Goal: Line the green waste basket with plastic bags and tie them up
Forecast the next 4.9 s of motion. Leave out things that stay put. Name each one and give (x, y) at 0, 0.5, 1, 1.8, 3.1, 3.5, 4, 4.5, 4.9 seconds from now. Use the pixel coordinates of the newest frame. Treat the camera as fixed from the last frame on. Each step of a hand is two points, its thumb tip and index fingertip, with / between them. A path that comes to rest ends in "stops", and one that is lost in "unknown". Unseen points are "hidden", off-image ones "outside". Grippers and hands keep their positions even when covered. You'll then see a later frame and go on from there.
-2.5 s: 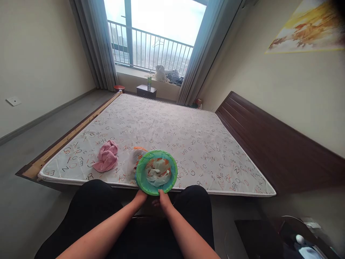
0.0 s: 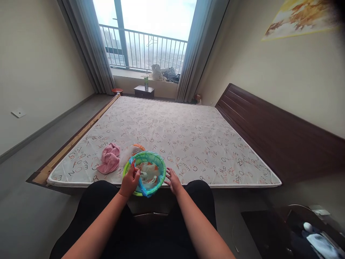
green plastic waste basket: (143, 175) (132, 172) (166, 155) stops
blue trash bag with red drawstring: (147, 173) (132, 169) (134, 171) (154, 165) (166, 153) (165, 157) (166, 158) (163, 155) (166, 157)
left hand: (139, 171)/(136, 160) (122, 170)/(123, 163) (128, 173)/(130, 167) (137, 155)/(137, 149) (154, 129)/(162, 138) (163, 145)/(165, 163) (166, 158)/(169, 161) (177, 170)/(175, 175) (161, 154)/(163, 156)
right hand: (170, 168)/(166, 168) (148, 173)/(149, 174) (150, 166)/(150, 165) (169, 155)/(170, 156) (175, 138)/(173, 138) (164, 155)/(164, 155) (175, 149)/(176, 153) (178, 144)/(180, 150) (168, 165)/(168, 169)

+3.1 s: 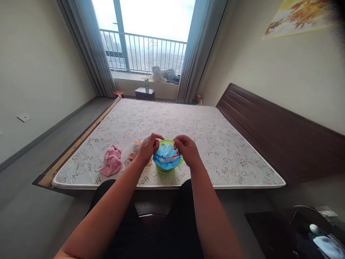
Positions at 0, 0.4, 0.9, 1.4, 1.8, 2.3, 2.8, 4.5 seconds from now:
left hand: (155, 132)/(162, 140) (164, 148)/(166, 165) (167, 161)/(170, 163) (179, 172)/(176, 177) (162, 156)/(164, 158) (167, 164)/(166, 169) (161, 159)/(164, 159) (166, 147)/(166, 146)
right hand: (175, 141)/(174, 140) (165, 157)/(165, 158) (176, 151)/(177, 155) (178, 146)/(181, 152) (169, 167)/(170, 171) (163, 167)/(162, 164) (168, 160)/(167, 156) (170, 176)/(169, 169)

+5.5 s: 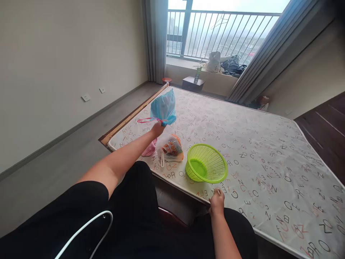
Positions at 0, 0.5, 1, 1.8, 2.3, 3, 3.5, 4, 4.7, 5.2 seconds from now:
blue trash bag with red drawstring: (163, 108) (163, 133) (163, 129) (162, 123) stops
white and orange plastic shopping bag: (170, 148) (170, 148) (170, 148) (170, 148) (170, 148) (170, 148) (170, 148) (170, 148) (172, 145) (179, 145)
left hand: (169, 116)/(169, 115) (158, 154)/(154, 144) (159, 154)/(157, 152) (161, 150)/(161, 150) unknown
right hand: (216, 187)/(217, 186) (211, 190)/(211, 190) (231, 223)/(231, 215) (238, 223)/(237, 216) (232, 216)/(230, 211) (235, 218)/(231, 214) (233, 217)/(230, 213) (234, 217)/(230, 214) (227, 202)/(230, 198) (221, 170)/(224, 169)

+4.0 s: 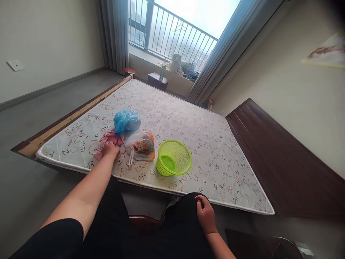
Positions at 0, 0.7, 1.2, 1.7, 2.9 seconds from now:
green plastic waste basket: (174, 159) (174, 159) (176, 157) (184, 153) (184, 153)
white and orange plastic shopping bag: (141, 146) (141, 146) (148, 144) (151, 147) (157, 156)
left hand: (121, 146)/(117, 144) (139, 148)/(130, 139) (141, 154)/(145, 150) (141, 150)/(140, 151) (155, 146)/(155, 149)
right hand: (199, 199)/(196, 197) (194, 189)/(195, 185) (187, 162)/(189, 161) (193, 156)/(200, 151) (162, 157)/(160, 153)

